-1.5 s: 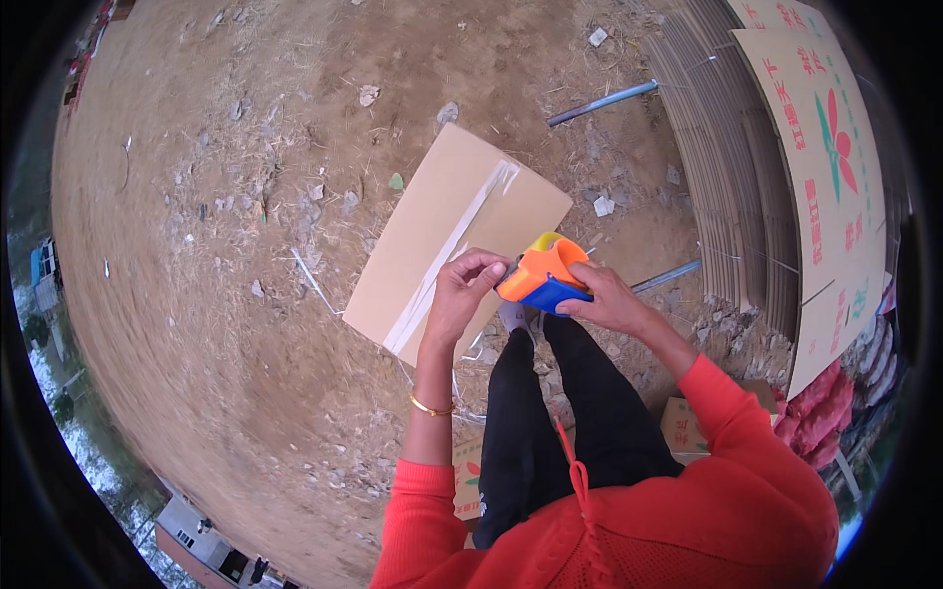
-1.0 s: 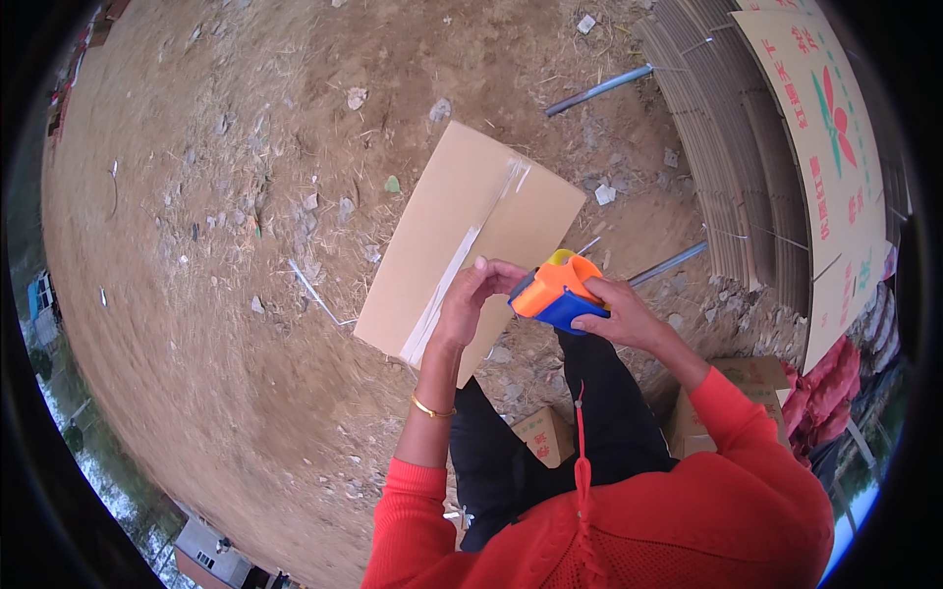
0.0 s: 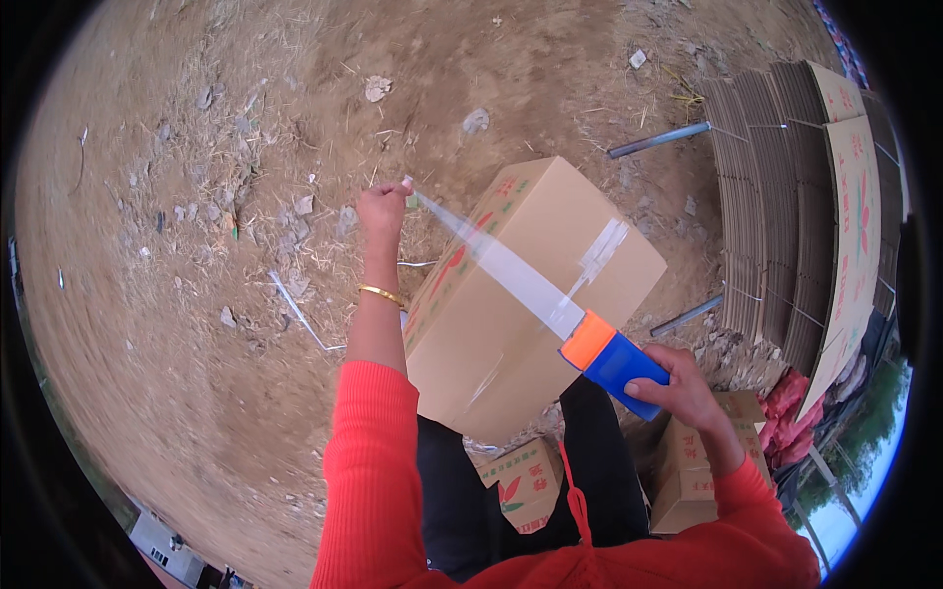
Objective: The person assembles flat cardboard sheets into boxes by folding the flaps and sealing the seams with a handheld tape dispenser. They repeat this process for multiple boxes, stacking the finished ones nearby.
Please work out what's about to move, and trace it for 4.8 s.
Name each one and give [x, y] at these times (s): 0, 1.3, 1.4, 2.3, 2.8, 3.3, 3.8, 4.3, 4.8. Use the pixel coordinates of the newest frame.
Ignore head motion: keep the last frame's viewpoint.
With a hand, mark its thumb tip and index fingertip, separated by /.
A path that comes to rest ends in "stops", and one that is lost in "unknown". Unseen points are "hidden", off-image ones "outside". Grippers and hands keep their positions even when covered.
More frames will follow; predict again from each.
orange and blue tape dispenser: [611, 362] [596, 345] [600, 350] [579, 335] [563, 305] [558, 337] [563, 306] [607, 268] [640, 326]
assembled printed cardboard box: [523, 294] [544, 298] [542, 301] [555, 276] [548, 274] [541, 272] [524, 277] [476, 285] [519, 296]
left hand: [405, 182]/[405, 191] [512, 250]/[477, 235] [506, 245]/[478, 236] [565, 298]/[540, 240] unknown
right hand: [630, 389]/[635, 375] [609, 366]/[616, 349] [612, 372]/[620, 356] [586, 355]/[585, 334] [564, 318]/[570, 312] [549, 313]/[553, 327] [550, 297]/[558, 313] [591, 270]/[597, 289] [635, 344]/[648, 330]

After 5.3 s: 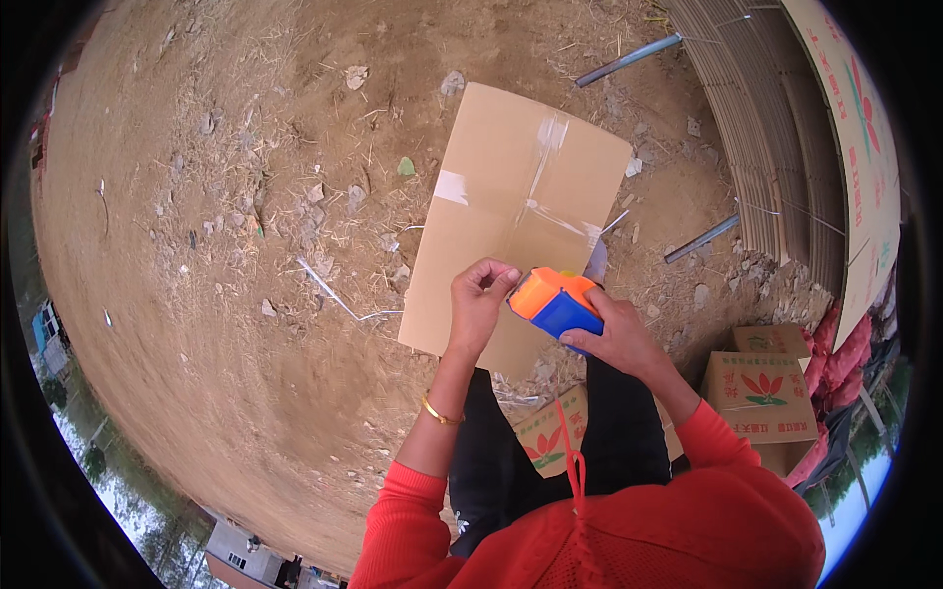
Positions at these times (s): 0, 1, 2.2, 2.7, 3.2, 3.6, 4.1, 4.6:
orange and blue tape dispenser: [557, 302] [531, 345] [586, 338] [564, 315] [548, 286] [545, 282] [551, 306] [547, 277]
assembled printed cardboard box: [516, 224] [516, 224] [521, 224] [499, 224] [531, 206] [532, 207] [522, 211] [512, 215]
left hand: [513, 273]/[515, 273] [449, 247]/[448, 250] [448, 253]/[421, 241] [508, 288]/[457, 258] [516, 292]/[467, 260] [517, 291]/[467, 258] unknown
right hand: [565, 338]/[582, 298] [541, 365]/[566, 349] [590, 359]/[604, 335] [571, 335]/[569, 301] [549, 303]/[553, 285] [546, 297]/[553, 286] [528, 294]/[543, 298] [533, 272]/[548, 285]

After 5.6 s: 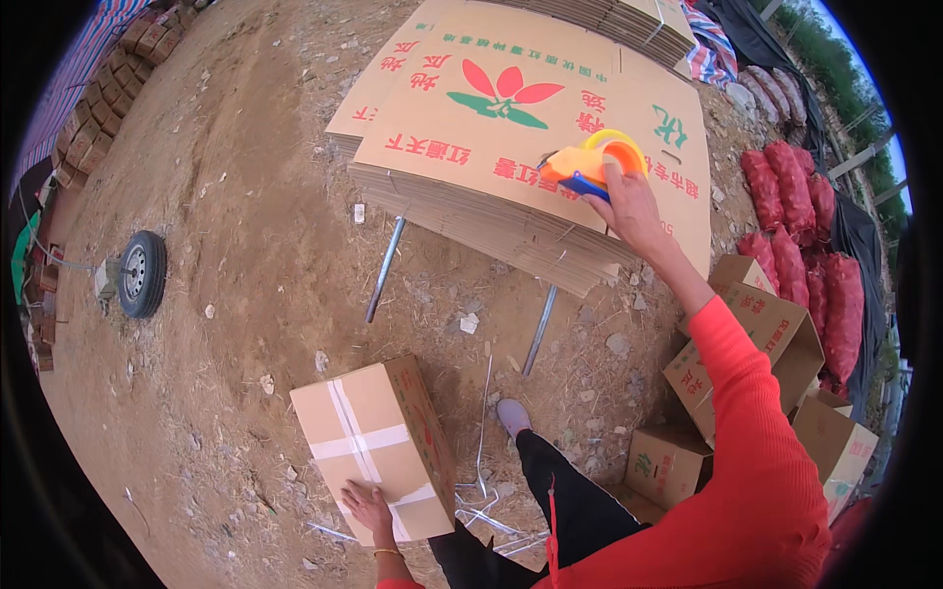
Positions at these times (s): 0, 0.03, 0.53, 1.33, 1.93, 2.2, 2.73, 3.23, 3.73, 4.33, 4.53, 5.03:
orange and blue tape dispenser: [592, 166] [594, 147] [605, 154] stops
assembled printed cardboard box: [373, 449] [373, 450] [355, 462] hidden hidden hidden hidden hidden hidden outside outside outside
left hand: [377, 486]/[345, 481] [377, 486]/[345, 481] [348, 485]/[339, 486] outside unknown
right hand: [589, 197]/[606, 173] [597, 181]/[611, 157] [465, 443]/[474, 425] [504, 568]/[486, 551] outside unknown

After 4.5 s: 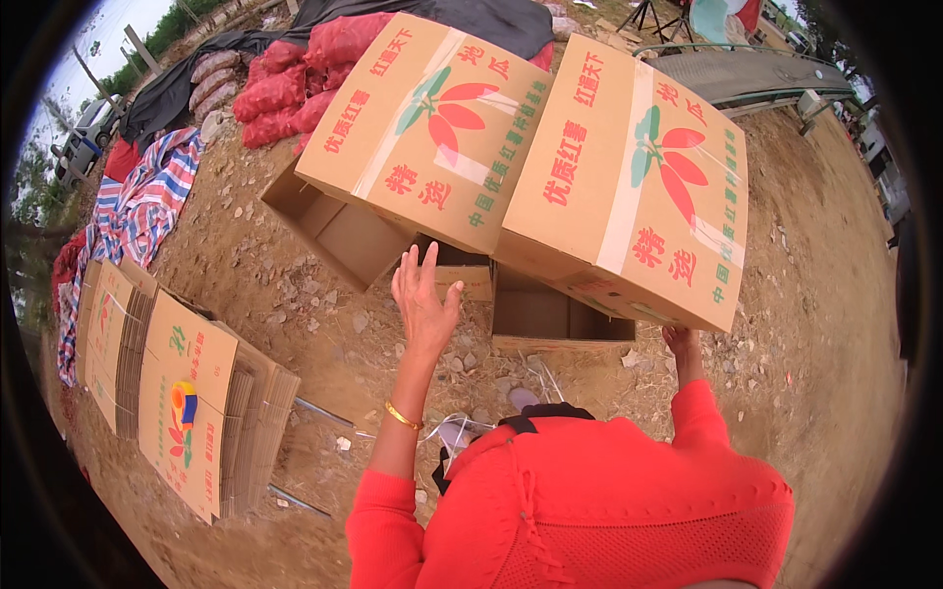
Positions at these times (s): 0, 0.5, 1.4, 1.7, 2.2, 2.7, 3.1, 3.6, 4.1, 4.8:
assembled printed cardboard box: [626, 188] [582, 191] [582, 191] hidden hidden hidden hidden hidden hidden hidden
flat printed cardboard sheet: [186, 405] [186, 405] [186, 405] [186, 405] [186, 405] [192, 414] [197, 411] [200, 406] [212, 406] [220, 400]
left hand: [457, 284]/[434, 246] outside [158, 397]/[181, 387] [251, 436]/[255, 432] [247, 444]/[257, 441] [236, 439]/[243, 435] [236, 446]/[244, 444] [241, 447]/[249, 446] [246, 447]/[254, 443] [244, 513]/[250, 514]
right hand: [686, 311]/[673, 312] [532, 339]/[532, 348] [363, 329]/[368, 333] [261, 349]/[267, 349] [210, 405]/[197, 395] [210, 397]/[198, 391] [209, 402]/[199, 397] [212, 404]/[202, 398] [217, 397]/[206, 392] [197, 394]/[192, 380]

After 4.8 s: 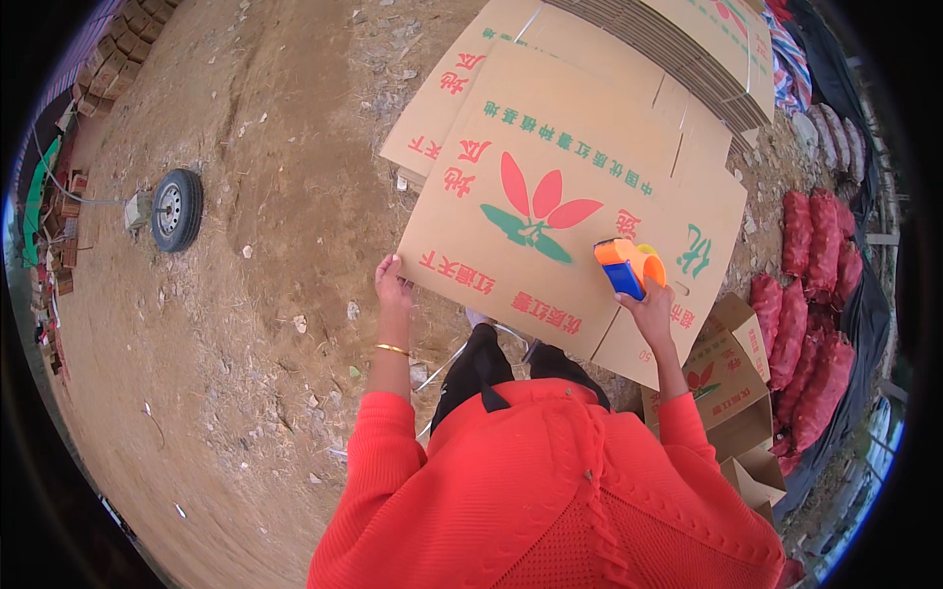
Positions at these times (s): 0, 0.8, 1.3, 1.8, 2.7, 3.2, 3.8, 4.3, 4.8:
orange and blue tape dispenser: [629, 269] [631, 274] [587, 270] [549, 286] [500, 245] [486, 238] [493, 243] [493, 243] [500, 248]
left hand: [396, 256]/[394, 256] [414, 227]/[413, 227] [492, 240]/[492, 225] [524, 257]/[528, 258] [401, 200]/[401, 200] [410, 204]/[408, 205] [451, 227]/[454, 223] [447, 221]/[449, 225] [448, 205]/[436, 226]
right hand: [618, 298]/[640, 296] [620, 307]/[642, 303] [584, 312]/[603, 294] [560, 322]/[573, 306] [531, 266]/[540, 263] [520, 261]/[528, 259] [521, 262]/[535, 262] [517, 261]/[533, 263] [518, 269]/[543, 269]

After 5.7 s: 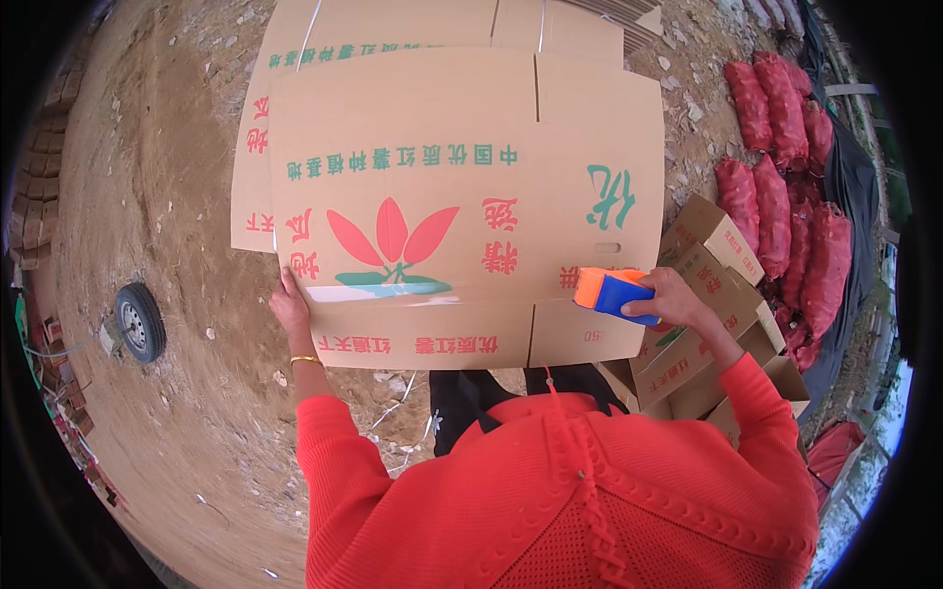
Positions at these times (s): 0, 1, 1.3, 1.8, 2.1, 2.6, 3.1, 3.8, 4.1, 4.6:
orange and blue tape dispenser: [616, 294] [675, 297] [672, 295] [655, 294] [655, 291] [641, 287] [634, 284] [637, 294] [649, 271] [796, 152]
flat printed cardboard sheet: [469, 214] [474, 209] [489, 208] [526, 194] [556, 186] [564, 186] [579, 184] [503, 193] [523, 166] [711, 74]
left hand: [285, 267]/[289, 278] [275, 274]/[274, 285] [341, 268]/[304, 269] [538, 280]/[522, 245] [534, 280]/[517, 245] [534, 280]/[518, 245] [532, 282]/[516, 245] [470, 361]/[491, 332] [471, 341]/[490, 309] [489, 350]/[473, 367]
right hand: [627, 312]/[645, 303] [686, 309]/[695, 304] [679, 305]/[686, 301] [664, 307]/[674, 300] [661, 305]/[670, 298] [651, 304]/[658, 292] [642, 299]/[646, 289] [633, 302]/[632, 297] [649, 270]/[639, 275] [831, 145]/[786, 112]

